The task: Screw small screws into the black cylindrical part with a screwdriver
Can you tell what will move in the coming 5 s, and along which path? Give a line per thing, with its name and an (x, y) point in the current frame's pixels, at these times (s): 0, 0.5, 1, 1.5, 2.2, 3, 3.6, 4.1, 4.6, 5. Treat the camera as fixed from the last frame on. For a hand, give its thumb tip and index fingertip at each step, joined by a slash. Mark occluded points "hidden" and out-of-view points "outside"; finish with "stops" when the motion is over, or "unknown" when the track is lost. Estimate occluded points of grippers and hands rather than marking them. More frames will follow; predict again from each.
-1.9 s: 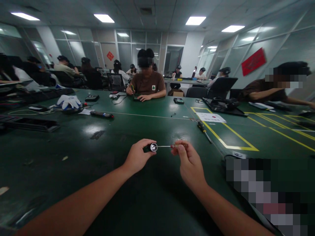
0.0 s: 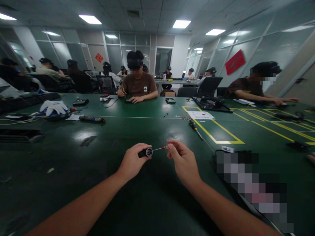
right hand: (168, 144)/(166, 143) (169, 144)/(168, 144) (171, 139)/(167, 145) (171, 143)/(167, 143) (167, 145)/(167, 146) (175, 137)/(173, 140) (168, 145)/(165, 145) stops

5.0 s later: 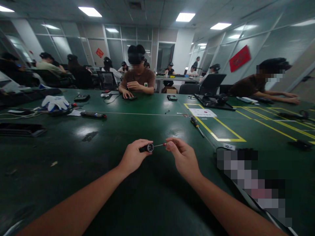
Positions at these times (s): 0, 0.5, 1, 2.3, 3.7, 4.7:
right hand: (169, 141)/(166, 141) (173, 135)/(170, 141) (172, 140)/(168, 141) (169, 146)/(165, 144) (165, 148)/(161, 148) (165, 150)/(161, 147)

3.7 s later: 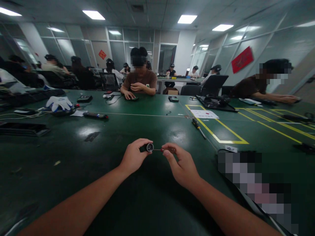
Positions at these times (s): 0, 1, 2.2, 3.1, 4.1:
small red-handled screwdriver: (163, 150) (163, 150) (162, 150) (168, 145) (164, 148)
right hand: (166, 150)/(162, 149) (166, 151)/(162, 149) (165, 152)/(161, 149) (175, 136)/(170, 144) (167, 148)/(163, 147)

